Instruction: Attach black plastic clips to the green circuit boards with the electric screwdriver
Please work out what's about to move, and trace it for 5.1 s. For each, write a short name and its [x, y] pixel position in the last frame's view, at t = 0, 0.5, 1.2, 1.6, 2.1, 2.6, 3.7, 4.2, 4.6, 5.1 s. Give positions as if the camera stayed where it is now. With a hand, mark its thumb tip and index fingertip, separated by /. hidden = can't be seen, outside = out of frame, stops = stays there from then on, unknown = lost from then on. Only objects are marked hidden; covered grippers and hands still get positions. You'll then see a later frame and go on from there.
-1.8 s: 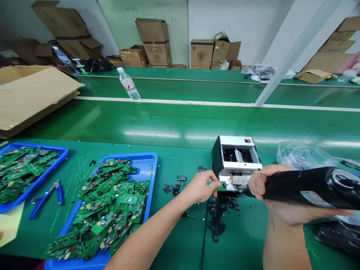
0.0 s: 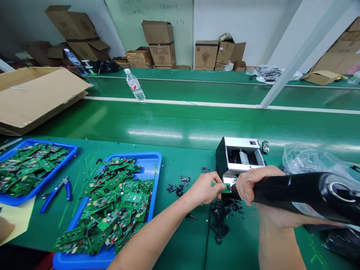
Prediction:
black electric screwdriver: [292, 194] [290, 205] [271, 209] [275, 205] [275, 205] [275, 205] [271, 208] [318, 220] [342, 199] [308, 184]
small green circuit board: [223, 188] [219, 188] [212, 182] [210, 184] [219, 207] [227, 216] [215, 187] [218, 185] stops
small black plastic clip: hidden hidden hidden hidden [230, 224] [236, 219] hidden hidden hidden hidden
left hand: [225, 186]/[222, 189] [219, 189]/[221, 187] [219, 184]/[216, 182] [220, 181]/[217, 183] [225, 210]/[225, 208] [235, 223]/[235, 217] [219, 188]/[220, 187] [224, 185]/[219, 184] stops
right hand: [334, 217]/[248, 184] [315, 197]/[285, 188] [274, 206]/[278, 200] [230, 235]/[223, 231] [233, 228]/[229, 228] [239, 223]/[235, 226] [271, 201]/[283, 199] [315, 214]/[297, 204] outside/[321, 178] [356, 212]/[271, 169]

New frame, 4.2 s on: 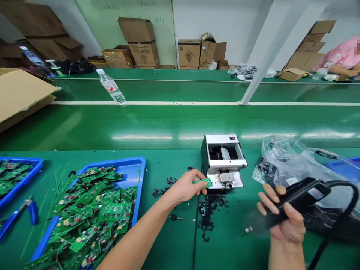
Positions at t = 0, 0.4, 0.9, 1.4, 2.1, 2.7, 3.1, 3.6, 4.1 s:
black electric screwdriver: [287, 205] [293, 186] [263, 176] [249, 172] [225, 164] [251, 179] [255, 178] [245, 181] [227, 182]
small green circuit board: [204, 183] [201, 184] [198, 184] [195, 184] stops
right hand: [287, 199]/[274, 192] outside/[284, 167] [308, 196]/[245, 163] unknown

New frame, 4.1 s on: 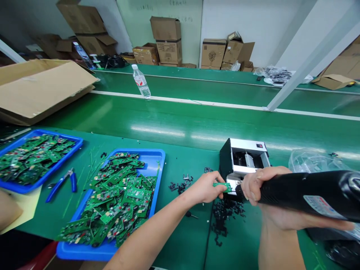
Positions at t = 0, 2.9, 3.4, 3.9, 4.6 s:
small green circuit board: [223, 187] [205, 144] stops
left hand: [227, 187]/[225, 187] [137, 164]/[138, 159] [104, 169]/[110, 171] [139, 169]/[137, 168] [153, 179]/[151, 175]

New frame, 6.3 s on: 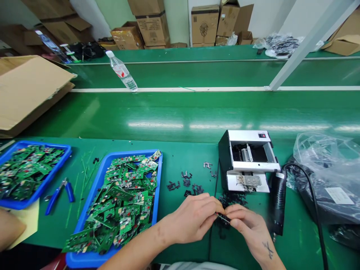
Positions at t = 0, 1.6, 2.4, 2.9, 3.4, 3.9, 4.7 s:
black electric screwdriver: [278, 203] outside [352, 224] [333, 209] [319, 196] [316, 201] [317, 200]
small green circuit board: [222, 218] [223, 184] [224, 186] stops
small black plastic clip: [226, 221] [230, 185] stops
left hand: [216, 216]/[225, 216] [224, 185]/[222, 185] [225, 187]/[224, 186] stops

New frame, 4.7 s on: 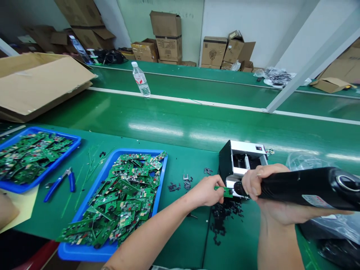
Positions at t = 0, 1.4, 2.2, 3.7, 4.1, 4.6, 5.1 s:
black electric screwdriver: [295, 187] [311, 209] [302, 210] [277, 210] stops
small green circuit board: [224, 192] [225, 192] [225, 193] [210, 184] [215, 186] [233, 211] [234, 215]
small black plastic clip: hidden hidden hidden hidden [226, 221] [242, 211] [243, 218]
left hand: [223, 191]/[224, 192] [224, 192]/[224, 193] [223, 192]/[224, 193] [217, 185]/[214, 180] [222, 191]/[218, 186] [239, 216]/[245, 209] [238, 219]/[245, 217]
right hand: outside/[263, 175] outside/[282, 192] [349, 248]/[264, 198] [227, 229]/[216, 223] [229, 224]/[224, 225] [244, 216]/[242, 213] [247, 223]/[245, 220]

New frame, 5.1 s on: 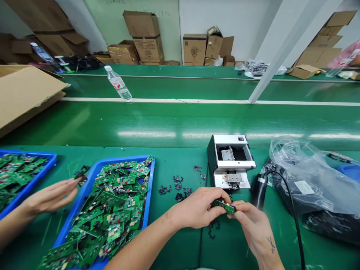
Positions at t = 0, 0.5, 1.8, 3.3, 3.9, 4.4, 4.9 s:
black electric screwdriver: [259, 194] [259, 194] [313, 197] [262, 167] [259, 172] [258, 168] hidden
small green circuit board: [224, 207] [224, 205] [210, 184] stops
left hand: [226, 211]/[233, 207] [224, 207]/[234, 207] [215, 188]/[212, 187] stops
right hand: [236, 212]/[235, 210] [234, 209]/[232, 207] outside/[294, 177] [329, 178]/[239, 160] [312, 195]/[235, 163] [313, 187]/[231, 165] unknown

